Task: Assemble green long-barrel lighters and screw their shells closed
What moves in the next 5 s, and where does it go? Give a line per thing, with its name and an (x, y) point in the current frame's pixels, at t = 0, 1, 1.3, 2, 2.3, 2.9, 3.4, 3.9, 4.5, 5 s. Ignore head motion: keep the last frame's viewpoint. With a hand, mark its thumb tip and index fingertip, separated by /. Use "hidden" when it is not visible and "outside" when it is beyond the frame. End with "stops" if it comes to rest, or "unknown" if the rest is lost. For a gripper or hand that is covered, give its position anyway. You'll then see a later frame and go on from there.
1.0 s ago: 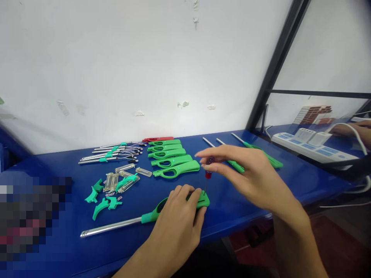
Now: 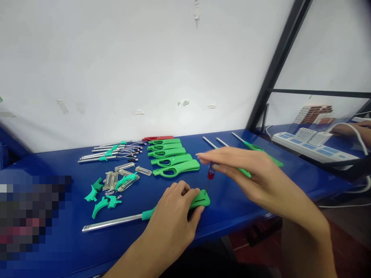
small screwdriver with red and purple handle: (210, 175) (211, 175) (211, 179) (209, 176) (213, 176) (210, 178) (208, 176) (209, 179) (212, 174) (203, 184)
assembled green long-barrel lighter: (154, 212) (154, 212) (154, 213) (154, 212) (154, 212) (154, 212) (154, 212) (155, 211) (155, 213) (150, 220)
left hand: (197, 204)/(201, 196) (198, 204)/(201, 196) (198, 203)/(201, 195) (198, 205)/(201, 195) (198, 205)/(201, 196) (198, 204)/(200, 196) (198, 204)/(200, 197) (198, 204)/(200, 198) (197, 204)/(200, 193) (187, 218)/(209, 196)
right hand: (216, 168)/(195, 163) (211, 167)/(203, 164) (218, 171)/(200, 168) (206, 171)/(199, 168) (219, 169)/(198, 160) (215, 170)/(195, 164) (208, 171)/(193, 156) (204, 172)/(197, 168) (216, 173)/(215, 169) (201, 178)/(199, 178)

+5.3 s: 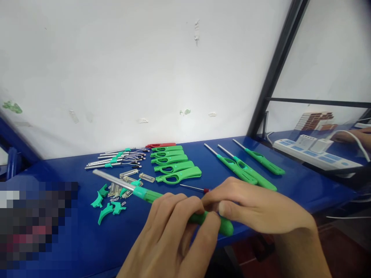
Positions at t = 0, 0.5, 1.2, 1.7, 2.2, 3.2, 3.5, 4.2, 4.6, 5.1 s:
assembled green long-barrel lighter: (157, 198) (170, 197) (175, 180) (217, 156) (241, 142) (222, 166) (221, 165) (218, 169) stops
green lighter shell cover half: (180, 175) (180, 175) (180, 175) (180, 175) (180, 175) (180, 175) (180, 175) (187, 185) (196, 172) (198, 167)
left hand: (190, 223)/(216, 211) (168, 197)/(189, 186) (153, 174)/(163, 159) (178, 206)/(186, 206) (179, 203)/(185, 207) (180, 204)/(182, 210) (177, 200)/(180, 206) (162, 192)/(169, 186) (158, 193)/(168, 180) (132, 179)/(141, 176)
right hand: (210, 208)/(205, 227) (206, 236)/(202, 208) (221, 210)/(185, 156) unknown

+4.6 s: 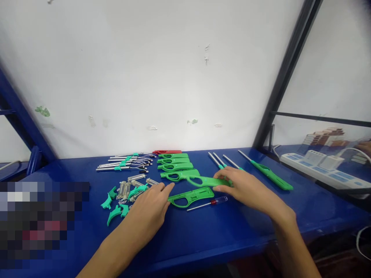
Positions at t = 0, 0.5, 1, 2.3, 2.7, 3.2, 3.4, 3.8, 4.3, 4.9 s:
green lighter shell base half: (191, 197) (188, 199) (188, 199) (184, 188) (185, 185) (193, 247) (196, 232) stops
metal barrel with teal collar and wires: hidden hidden (119, 166) (102, 150) (96, 185) (142, 235) (145, 238) (143, 235) (146, 233) (148, 231)
left hand: (164, 199)/(174, 186) (141, 183)/(149, 180) (121, 170)/(123, 168) (110, 146)/(112, 143) (108, 182)/(111, 172) (145, 241)/(161, 222) (150, 238)/(164, 227) (149, 233)/(160, 229) (150, 231)/(162, 226) (151, 230)/(164, 224)
right hand: (215, 185)/(214, 182) (221, 183)/(221, 182) (215, 182)/(210, 175) (194, 187)/(191, 189) (196, 187)/(192, 185) (197, 254)/(199, 243) (199, 241)/(198, 236) (200, 237)/(196, 226) (201, 239)/(196, 228) (200, 238)/(197, 234)

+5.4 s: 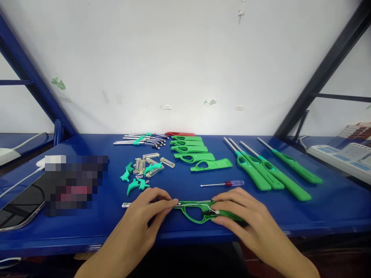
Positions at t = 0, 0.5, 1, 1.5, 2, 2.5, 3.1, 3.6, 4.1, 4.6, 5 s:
metal barrel with teal collar and wires: (165, 204) (163, 203) (159, 205) (159, 205) (154, 206) (154, 205) (158, 200) (159, 199) (160, 196) stops
teal plastic trigger: (143, 184) (143, 184) (143, 183) (162, 186) (198, 211) (199, 210) (199, 207) (202, 209) stops
left hand: (170, 204)/(183, 204) (167, 202)/(179, 196) (144, 185)/(145, 177) (157, 189)/(163, 183) (177, 205)/(195, 206) (186, 205)/(196, 206) (186, 203)/(197, 204) (188, 207)/(199, 206) (180, 205)/(198, 201) stops
right hand: (216, 218)/(211, 213) (216, 217)/(209, 213) (214, 217)/(209, 213) (216, 214)/(209, 212) (218, 213)/(211, 212) (218, 211)/(212, 212) (214, 207)/(213, 211) (214, 207)/(213, 211) (213, 209)/(212, 211) (214, 210)/(210, 211) (216, 209)/(213, 212)

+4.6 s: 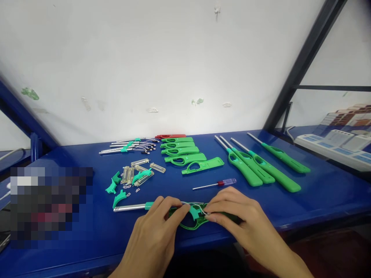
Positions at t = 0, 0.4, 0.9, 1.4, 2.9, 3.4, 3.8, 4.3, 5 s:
teal plastic trigger: (195, 212) (196, 213) (196, 216) (196, 217) (198, 218) (198, 218) stops
left hand: (169, 212)/(190, 206) (169, 214)/(191, 208) (170, 215)/(190, 209) (188, 223)/(194, 214) (195, 225)/(196, 216) (196, 224)/(196, 214) (197, 225)/(196, 215) (198, 225)/(197, 214) (199, 224)/(199, 215)
right hand: (206, 215)/(203, 217) (208, 214)/(205, 217) (210, 215)/(203, 219) (213, 216)/(203, 217) (210, 215)/(207, 218) (209, 213)/(210, 219) (211, 210)/(220, 220) (208, 214)/(214, 210) (209, 215)/(215, 214)

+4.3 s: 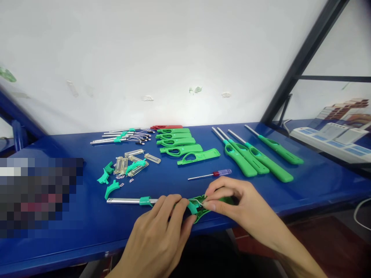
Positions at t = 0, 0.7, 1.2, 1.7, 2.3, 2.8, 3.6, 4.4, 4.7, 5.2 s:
metal barrel with teal collar and wires: (145, 201) (145, 202) (145, 201) (145, 202) (151, 202) (149, 207) stops
left hand: (191, 213)/(190, 203) (192, 213)/(193, 204) (191, 215)/(194, 204) (189, 217)/(192, 207) (159, 202)/(169, 192) (156, 205)/(171, 201) (143, 212)/(170, 203) (138, 216)/(177, 204) (139, 215)/(175, 203) (141, 214)/(174, 207)
right hand: (201, 203)/(207, 199) (203, 204)/(208, 204) (204, 207)/(206, 210) (208, 215)/(204, 217) (206, 214)/(206, 215) (206, 213)/(205, 214) stops

